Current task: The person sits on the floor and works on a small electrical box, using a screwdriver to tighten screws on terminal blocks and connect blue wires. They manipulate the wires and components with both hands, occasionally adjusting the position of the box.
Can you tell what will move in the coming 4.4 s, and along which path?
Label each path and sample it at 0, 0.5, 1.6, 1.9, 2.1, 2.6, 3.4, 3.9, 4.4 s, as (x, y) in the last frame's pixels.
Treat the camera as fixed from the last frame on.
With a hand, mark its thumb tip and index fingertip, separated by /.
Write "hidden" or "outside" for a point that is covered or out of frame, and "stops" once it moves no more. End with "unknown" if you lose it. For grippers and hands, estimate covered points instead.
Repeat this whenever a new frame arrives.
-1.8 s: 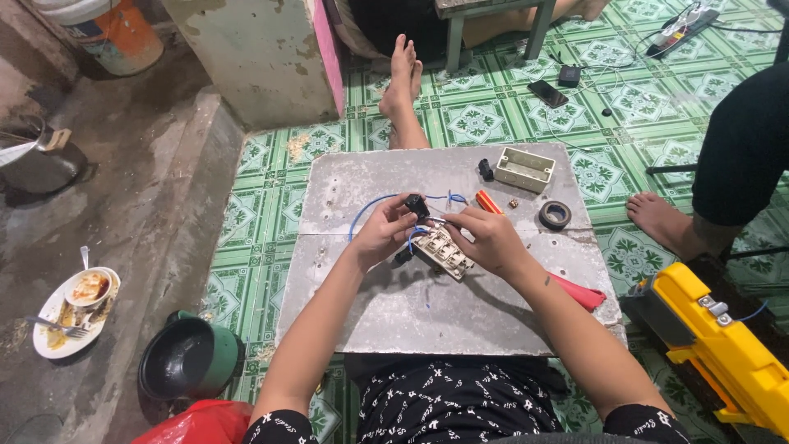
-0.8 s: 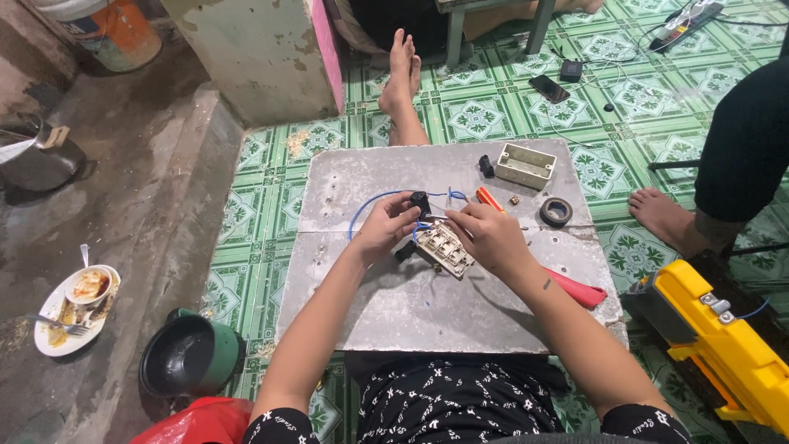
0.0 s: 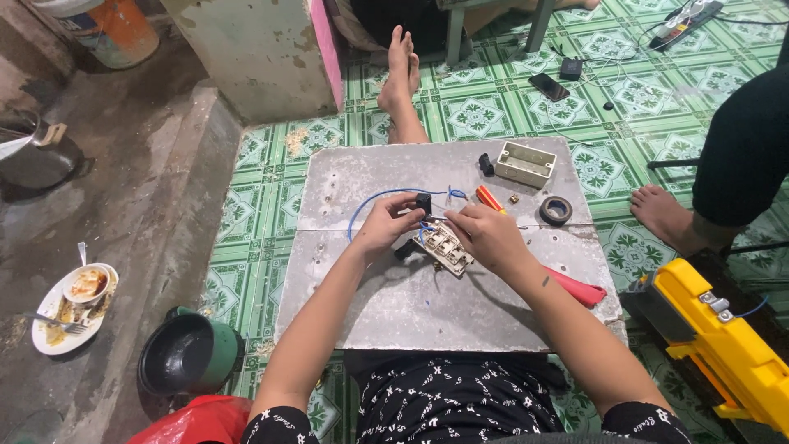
left hand: (424, 212)/(424, 196) (424, 211)/(425, 197) (432, 206)/(430, 195) (432, 208)/(430, 197) (432, 208)/(430, 194) (435, 212)/(434, 197) (435, 215)/(434, 199) (433, 220)/(433, 205) (438, 224)/(436, 208)

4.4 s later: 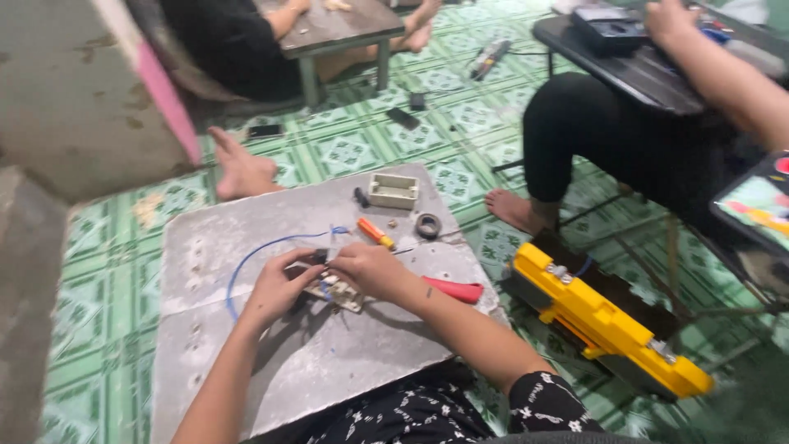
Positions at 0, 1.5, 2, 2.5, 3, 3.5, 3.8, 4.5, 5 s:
right hand: (334, 272)/(335, 269) (338, 275)/(341, 272) (332, 279)/(329, 271) (333, 276)/(328, 270) (333, 274)/(324, 268) (333, 275)/(327, 269) (332, 276)/(326, 272) (337, 273)/(327, 268) (321, 289)/(322, 275)

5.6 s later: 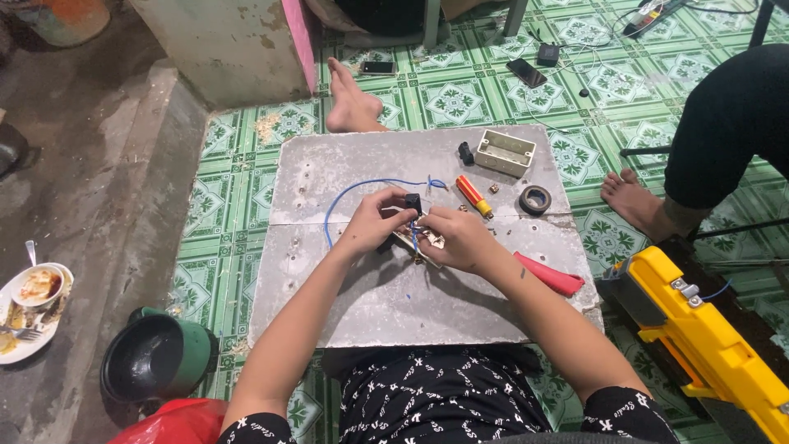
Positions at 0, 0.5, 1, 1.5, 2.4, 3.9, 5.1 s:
short blue wire: (415, 236) (432, 206) (438, 193) stops
right hand: (421, 241)/(422, 230) (444, 207)/(438, 188) (433, 225)/(430, 214) (433, 221)/(432, 219) (433, 221)/(428, 214) stops

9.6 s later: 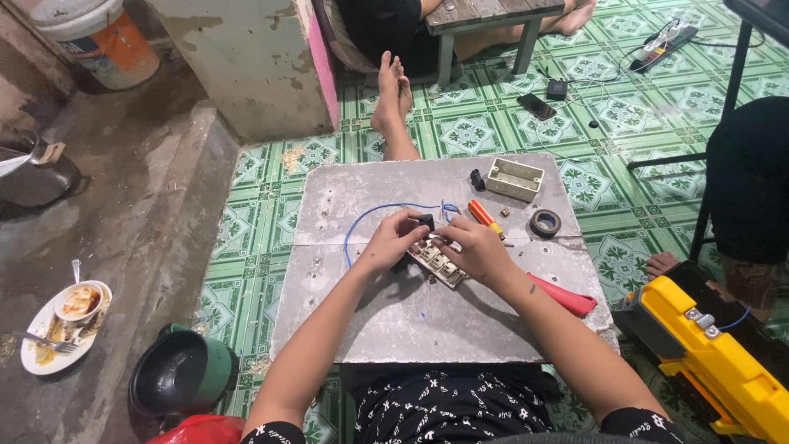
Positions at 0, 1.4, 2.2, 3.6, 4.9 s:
small black electrical plug: (425, 223) (429, 225) (429, 226) (423, 232) (427, 248)
white socket panel with terminals: (439, 261) (438, 262) (439, 262) (438, 262) (450, 245)
left hand: (425, 230)/(426, 220) (429, 235)/(429, 223) (430, 235)/(432, 225) (421, 243)/(423, 225) (423, 259)/(427, 243)
right hand: (439, 245)/(438, 236) (443, 249)/(446, 238) (442, 253)/(439, 240) (452, 262)/(452, 250) (464, 246)/(465, 237)

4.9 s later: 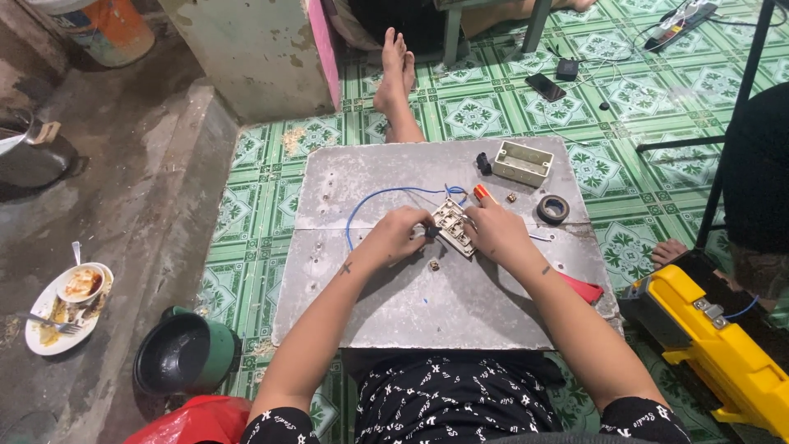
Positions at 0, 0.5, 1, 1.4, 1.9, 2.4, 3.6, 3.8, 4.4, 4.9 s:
left hand: (426, 241)/(431, 226) (431, 233)/(430, 218) (433, 231)/(426, 219) (435, 231)/(424, 222) (435, 234)/(427, 225) (434, 236)/(430, 227) (435, 237)/(433, 224) (435, 230)/(426, 217) stops
right hand: (468, 228)/(470, 219) (453, 228)/(451, 218) (448, 230)/(446, 221) (447, 229)/(447, 225) (450, 227)/(449, 224) (445, 231)/(451, 225) (449, 232)/(453, 229) (450, 228)/(449, 221) (445, 228)/(443, 220) (446, 236)/(442, 224)

